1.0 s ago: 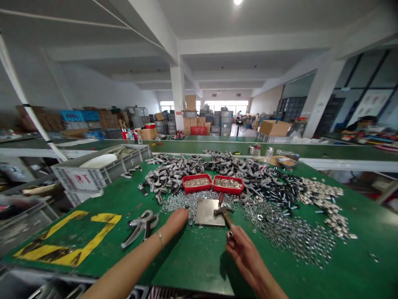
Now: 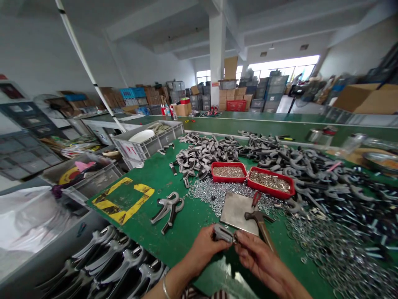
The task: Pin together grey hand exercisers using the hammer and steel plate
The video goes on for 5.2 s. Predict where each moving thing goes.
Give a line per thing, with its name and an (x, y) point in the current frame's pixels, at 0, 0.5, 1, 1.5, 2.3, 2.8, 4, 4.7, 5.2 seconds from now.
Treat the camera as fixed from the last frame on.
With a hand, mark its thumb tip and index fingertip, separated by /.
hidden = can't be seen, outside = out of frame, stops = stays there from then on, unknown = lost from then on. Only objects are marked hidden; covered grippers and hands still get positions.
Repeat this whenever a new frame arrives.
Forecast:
grey hand exerciser: (224, 234) (228, 229) (239, 253) (227, 209) (239, 204) (239, 200) (256, 213) (247, 223) (240, 230)
left hand: (232, 244)/(230, 241) (231, 238)/(230, 226) (251, 268)/(253, 257) (233, 205)/(232, 211) (241, 199)/(240, 198) (243, 197)/(242, 196) unknown
right hand: (238, 236)/(236, 239) (249, 231)/(248, 231) (244, 235)/(240, 235) (283, 217)/(281, 222) (243, 213)/(242, 209) (246, 214)/(244, 198) (278, 224)/(274, 221) unknown

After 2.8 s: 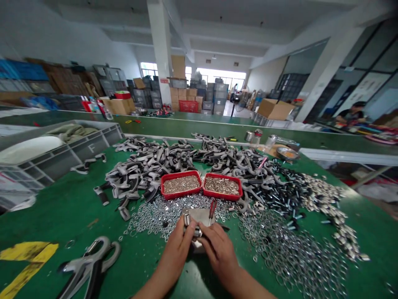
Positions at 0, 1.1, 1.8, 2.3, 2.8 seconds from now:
grey hand exerciser: (192, 227) (211, 236) (202, 254) (195, 270) (194, 274)
right hand: (201, 241)/(196, 223) (232, 243)/(229, 236) unknown

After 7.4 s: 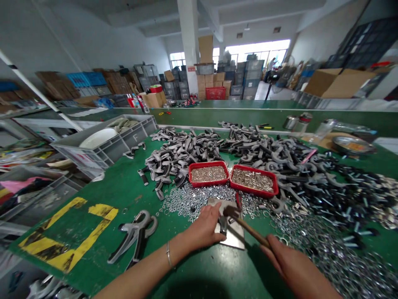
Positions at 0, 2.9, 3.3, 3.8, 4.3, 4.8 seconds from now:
wooden-handled hammer: (246, 227) (277, 255) stops
grey hand exerciser: (222, 222) (241, 262) (225, 271) (226, 265) (227, 276) (224, 233)
grey hooked exerciser handle: hidden (188, 261) (204, 256) (216, 251) (221, 267) hidden
left hand: (224, 241)/(223, 204) (194, 229)/(196, 233) (214, 230)/(212, 232) (222, 239)/(222, 237) (230, 275)/(228, 252) (235, 228)/(229, 215)
right hand: (264, 249)/(266, 254) (232, 247)/(230, 253) (223, 243)/(223, 246) (227, 249)/(226, 253) (223, 267)/(216, 263) (243, 198)/(241, 197)

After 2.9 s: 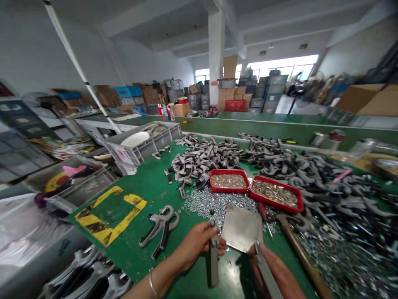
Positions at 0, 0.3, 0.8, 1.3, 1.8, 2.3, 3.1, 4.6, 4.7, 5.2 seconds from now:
wooden-handled hammer: (300, 252) (300, 252) (300, 252) (300, 252) (300, 252) (300, 252) (300, 252) (278, 221) (271, 223) (293, 235)
grey hand exerciser: (265, 271) (247, 277) (248, 271) (249, 281) (245, 241) (243, 231) (243, 231) (245, 234) (246, 233) (248, 221)
grey hooked exerciser handle: (213, 256) (226, 257) (239, 254) (245, 270) hidden hidden hidden hidden hidden hidden
left hand: (221, 228)/(220, 232) (237, 233)/(234, 236) (246, 243)/(245, 243) (254, 279)/(250, 258) (258, 237)/(251, 224) unknown
right hand: (258, 252)/(254, 259) (246, 247)/(245, 252) (251, 254)/(248, 259) (248, 269)/(240, 264) (267, 209)/(264, 208) (271, 191)/(269, 192) (274, 212)/(273, 213) (284, 236)/(281, 234) (279, 240)/(278, 242) (293, 244)/(288, 242)

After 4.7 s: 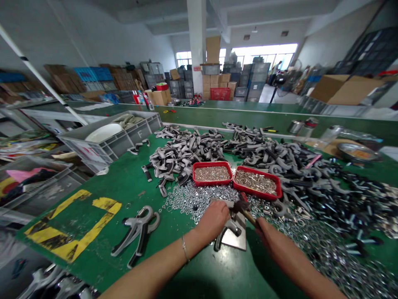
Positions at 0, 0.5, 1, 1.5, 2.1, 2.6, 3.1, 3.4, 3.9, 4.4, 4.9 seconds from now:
wooden-handled hammer: (249, 217) (270, 227) (248, 226) (272, 251) stops
grey hand exerciser: (228, 226) (229, 215) (227, 221) (225, 228) (228, 228) (225, 228) stops
red-handled awl: (244, 198) (244, 198) (244, 198) (246, 203) (246, 201) hidden hidden hidden (255, 206) stops
left hand: (230, 219)/(227, 216) (223, 221)/(230, 208) (224, 230)/(223, 217) (212, 215)/(213, 207) (225, 235)/(223, 216) (202, 173)/(204, 175) (203, 173)/(203, 174) (203, 172)/(204, 173) (206, 175)/(203, 173) (203, 174)/(202, 174) (205, 174)/(205, 174)
right hand: (258, 230)/(257, 232) (270, 233)/(266, 230) (254, 236)/(252, 242) (252, 211)/(253, 213) (241, 202)/(241, 206) (242, 187)/(242, 189) (213, 173)/(215, 171) (224, 171)/(223, 172) (238, 268)/(246, 274) (230, 219)/(232, 224) (227, 223)/(224, 224)

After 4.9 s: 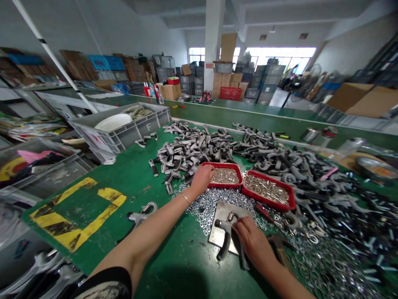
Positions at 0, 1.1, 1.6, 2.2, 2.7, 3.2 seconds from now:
wooden-handled hammer: (281, 254) (291, 266) (273, 246) (264, 242) (280, 249) (282, 252)
left hand: (215, 174)/(215, 175) (230, 226)/(235, 221) (219, 177)/(218, 172) (223, 186)/(224, 188) (233, 210)/(233, 215) (234, 209)/(233, 214)
right hand: (236, 229)/(232, 230) (290, 284)/(286, 267) (277, 266)/(270, 259) (267, 248)/(267, 267) (275, 258)/(271, 271) (272, 257)/(270, 268)

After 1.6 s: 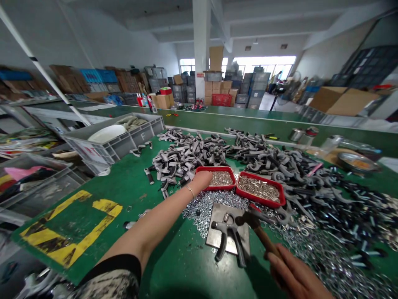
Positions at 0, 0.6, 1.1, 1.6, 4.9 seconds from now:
wooden-handled hammer: (263, 238) (256, 235) (273, 242) (275, 245) (261, 263)
left hand: (214, 180)/(212, 175) (217, 187)/(219, 190) (227, 210)/(228, 215) (229, 209)/(229, 214) (183, 224)/(187, 219)
right hand: (268, 257)/(263, 252) (260, 242)/(261, 261) (268, 251)/(266, 265) (265, 251)/(265, 263) (313, 221)/(319, 225)

